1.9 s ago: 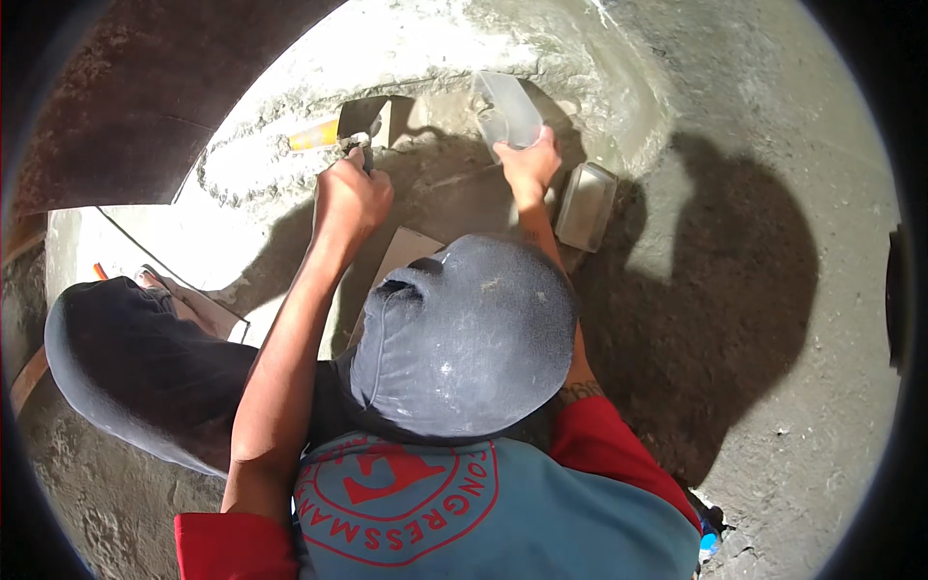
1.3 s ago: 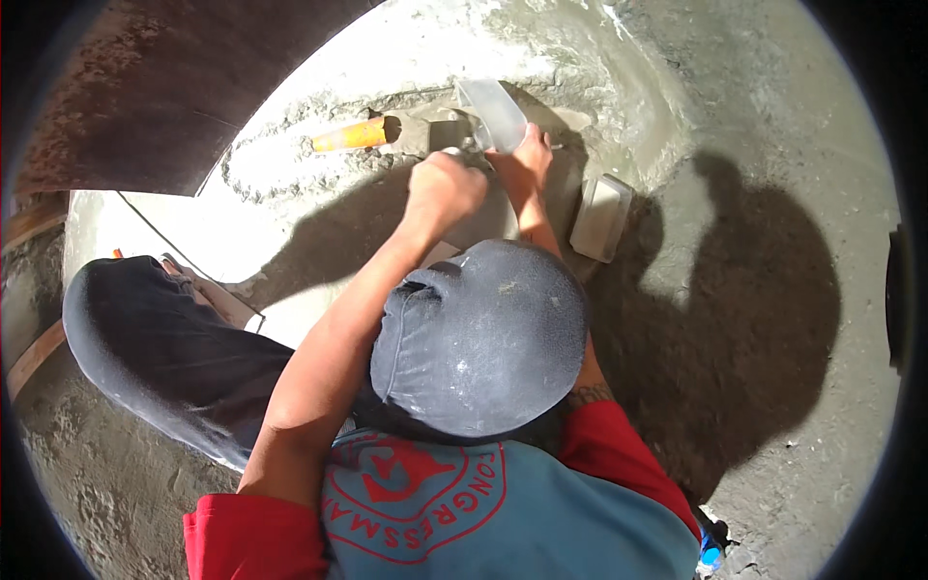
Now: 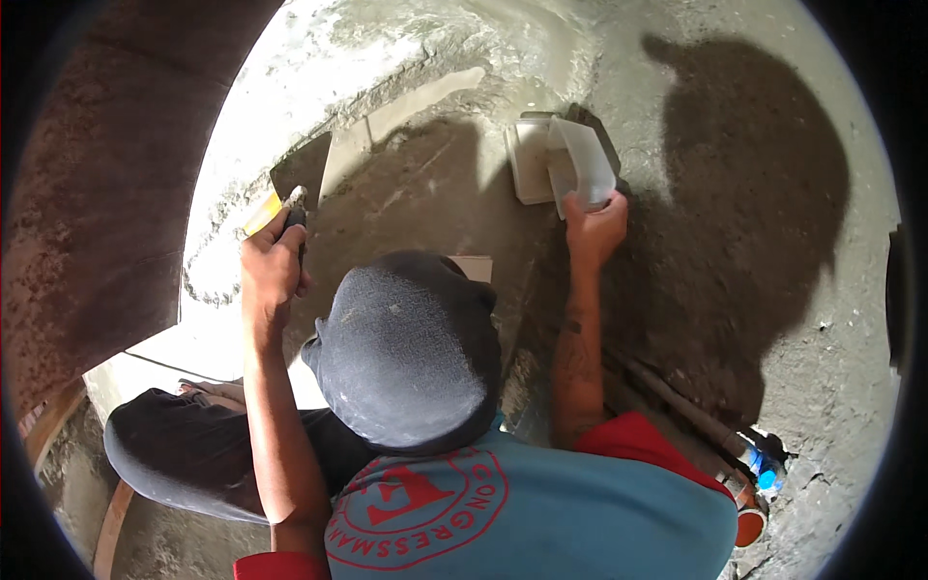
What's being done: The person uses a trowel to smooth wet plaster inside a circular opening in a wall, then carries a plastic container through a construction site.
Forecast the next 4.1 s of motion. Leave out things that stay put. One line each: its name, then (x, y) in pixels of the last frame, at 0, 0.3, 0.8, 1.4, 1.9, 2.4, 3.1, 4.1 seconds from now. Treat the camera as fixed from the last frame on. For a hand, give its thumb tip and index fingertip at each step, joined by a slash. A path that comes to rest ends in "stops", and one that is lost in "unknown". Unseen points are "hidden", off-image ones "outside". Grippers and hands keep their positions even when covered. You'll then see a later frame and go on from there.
metal trowel with black handle: (299, 183) (292, 185) (289, 190) (284, 194) (281, 193) (269, 192) (278, 185) (277, 190)
clear plastic container: (580, 164) (581, 158) (533, 121) (500, 65) (457, 88) (391, 123) (585, 137) (519, 78)
left hand: (300, 226)/(293, 208) (295, 226)/(288, 208) (294, 229)/(290, 214) (292, 234)/(288, 218) (288, 232)/(287, 216) (275, 230)/(279, 219) (279, 226)/(274, 210) (280, 227)/(275, 212)
right hand: (572, 192)/(607, 186) (563, 192)/(607, 184) (534, 151)/(570, 144) (499, 84)/(531, 69) (461, 110)/(494, 91) (415, 130)/(427, 123) (599, 169)/(604, 168) (518, 98)/(550, 88)

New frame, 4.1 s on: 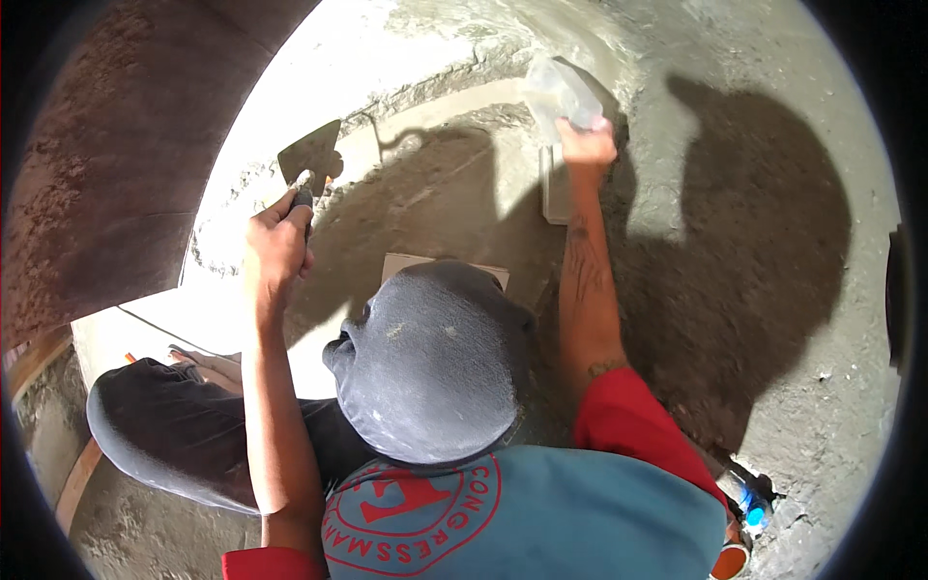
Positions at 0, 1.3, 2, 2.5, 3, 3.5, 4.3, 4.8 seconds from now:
metal trowel with black handle: (307, 167) (296, 169) (305, 168) (309, 168) (328, 148) (338, 117) (338, 157) (341, 142)
clear plastic container: (561, 99) (449, 114) (620, 184) (601, 193) (565, 141) (528, 103) (542, 90) (539, 87)
left hand: (305, 206)/(300, 190) (297, 209)/(301, 195) (303, 207)/(294, 188) (303, 209)/(299, 191) (312, 198)/(305, 172) (317, 142)/(311, 140) (327, 213)/(317, 195) (314, 184)/(313, 176)
right hand: (558, 118)/(589, 114) (475, 126)/(477, 130) (611, 214)/(641, 217) (591, 225)/(628, 214) (563, 176)/(600, 176) (531, 125)/(565, 123) (539, 110)/(577, 96) (537, 108)/(576, 95)

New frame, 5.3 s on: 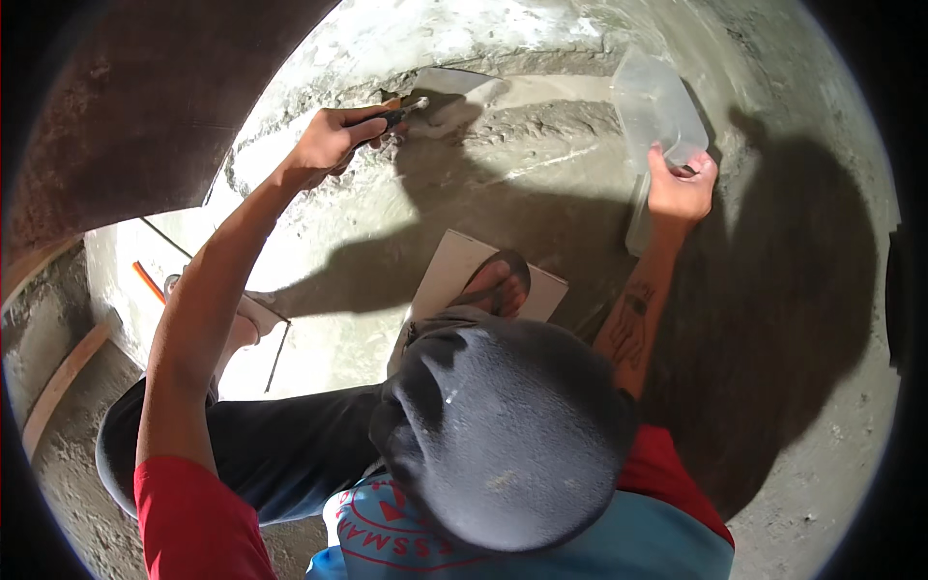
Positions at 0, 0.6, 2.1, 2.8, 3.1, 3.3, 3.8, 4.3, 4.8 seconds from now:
metal trowel with black handle: (434, 90) (458, 74) (465, 101) (585, 87) (580, 111) (586, 100) (605, 61) (512, 50) (491, 81)
clear plastic container: (658, 110) (651, 133) (682, 146) (577, 116) (548, 125) (577, 130) (582, 115) (655, 142) (631, 141)
left hand: (383, 124)/(393, 109) (405, 124)/(409, 100) (382, 87)/(398, 93) (576, 30)/(557, 48) (646, 109)/(616, 95) (617, 95)/(595, 83) (531, 72)/(542, 45) (442, 69)/(443, 49) (435, 131)/(446, 105)
right hand: (652, 143)/(692, 152) (645, 169)/(684, 178) (674, 181)/(702, 195) (577, 140)/(575, 150) (563, 144)/(557, 152) (574, 141)/(568, 149) (591, 138)/(578, 144) (660, 181)/(649, 178) (646, 182)/(643, 180)

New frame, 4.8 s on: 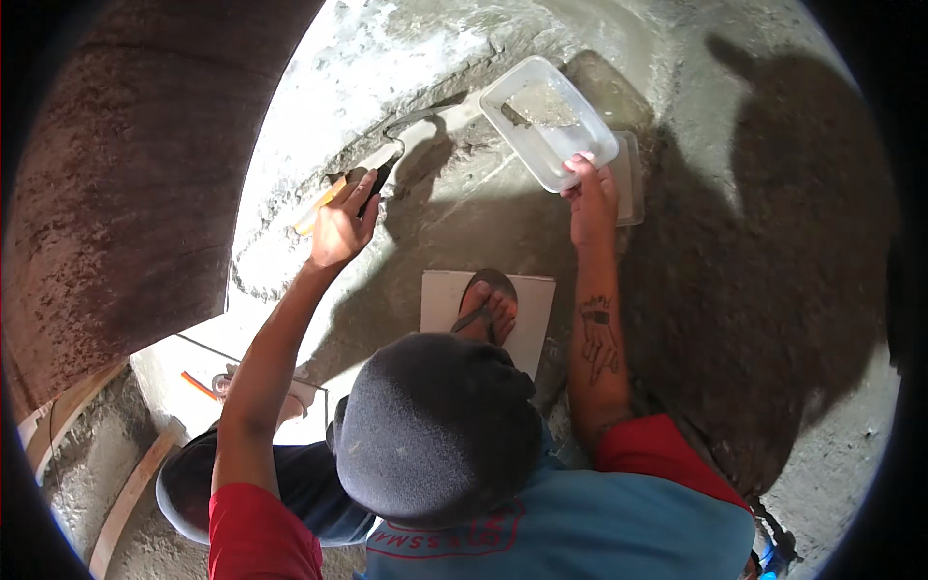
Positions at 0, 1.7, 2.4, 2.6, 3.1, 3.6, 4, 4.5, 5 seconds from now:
metal trowel with black handle: (403, 132) (400, 134) (399, 163) (401, 156) (413, 113) (437, 90) (411, 87) (356, 106) (354, 160)
clear plastic container: (548, 123) (648, 193) (644, 197) (645, 197) (527, 132) (490, 132) (489, 125) (533, 110) (655, 200)
left hand: (376, 193)/(376, 168) (375, 199)/(368, 178) (334, 177)/(350, 187) (329, 171)/(348, 176) (317, 106)/(341, 116) (387, 128)/(388, 111) (365, 133)/(368, 109) (298, 147)/(293, 127) (301, 194)/(294, 181)
right hand: (577, 154)/(578, 153) (632, 240)/(681, 229) (636, 236)/(678, 230) (634, 236)/(677, 235) (546, 162)/(574, 166) (512, 146)/(515, 161) (513, 128)/(531, 133) (570, 131)/(564, 141) (639, 228)/(686, 227)

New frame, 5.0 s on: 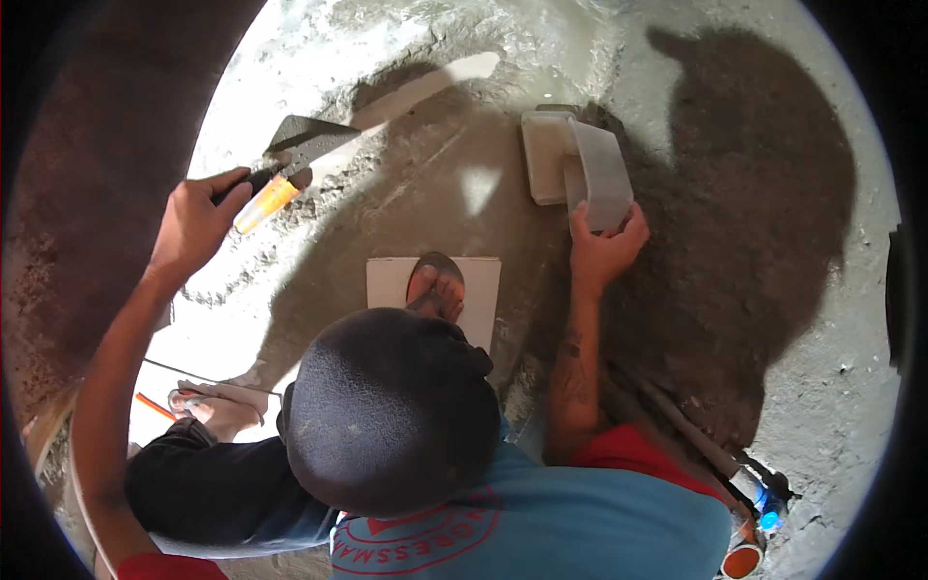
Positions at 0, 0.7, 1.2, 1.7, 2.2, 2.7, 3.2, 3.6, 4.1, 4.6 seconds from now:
metal trowel with black handle: (297, 146) (280, 153) (257, 156) (259, 150) (248, 159) (251, 156) (276, 153) (269, 147) (260, 153) (247, 154)
clear plastic container: (599, 175) (559, 100) (480, 71) (441, 86) (354, 137) (373, 124) (584, 144) (604, 160) (527, 117) (443, 83)
left hand: (245, 184)/(238, 171) (234, 183)/(233, 179) (212, 183)/(214, 178) (215, 175)/(216, 169) (209, 180)/(210, 175) (193, 182)/(204, 180) (210, 175)/(220, 176) (207, 173)/(215, 168) (206, 175)/(211, 170) (195, 180)/(202, 174)
right hand: (585, 202)/(632, 199) (557, 125)/(600, 123) (484, 89)/(524, 68) (445, 109)/(481, 83) (370, 154)/(390, 121) (407, 130)/(412, 131) (603, 174)/(622, 173) (592, 193)/(639, 182) (538, 144)/(578, 138) (448, 104)/(480, 78)

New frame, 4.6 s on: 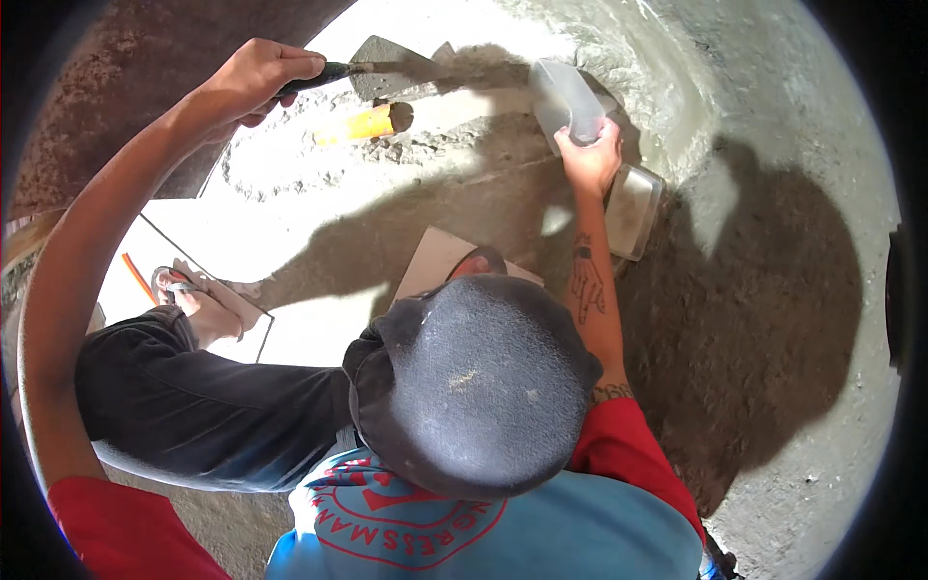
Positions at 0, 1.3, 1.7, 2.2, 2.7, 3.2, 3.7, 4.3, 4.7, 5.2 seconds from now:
metal trowel with black handle: (377, 68) (367, 74) (382, 72) (409, 69) (405, 67) (400, 71) (385, 67) (386, 66) (378, 66) (373, 58)
clear plastic container: (567, 103) (471, 106) (518, 101) (669, 211) (686, 242) (645, 162) (636, 110) (588, 111) (506, 103) (530, 100)
left hand: (315, 63)/(319, 63) (320, 66)/(321, 71) (315, 54)/(314, 58) (339, 49)/(341, 58) (331, 49)/(330, 53) (330, 53)/(334, 68) (309, 55)/(318, 65) (315, 53)/(321, 63) (306, 53)/(311, 61) (300, 47)/(306, 57)
right hand: (563, 123)/(600, 115) (478, 132)/(509, 109) (539, 127)/(539, 126) (671, 246)/(676, 247) (659, 270)/(700, 277) (640, 188)/(670, 198) (625, 125)/(664, 128) (585, 129)/(620, 122) (513, 124)/(545, 108) (564, 127)/(557, 122)

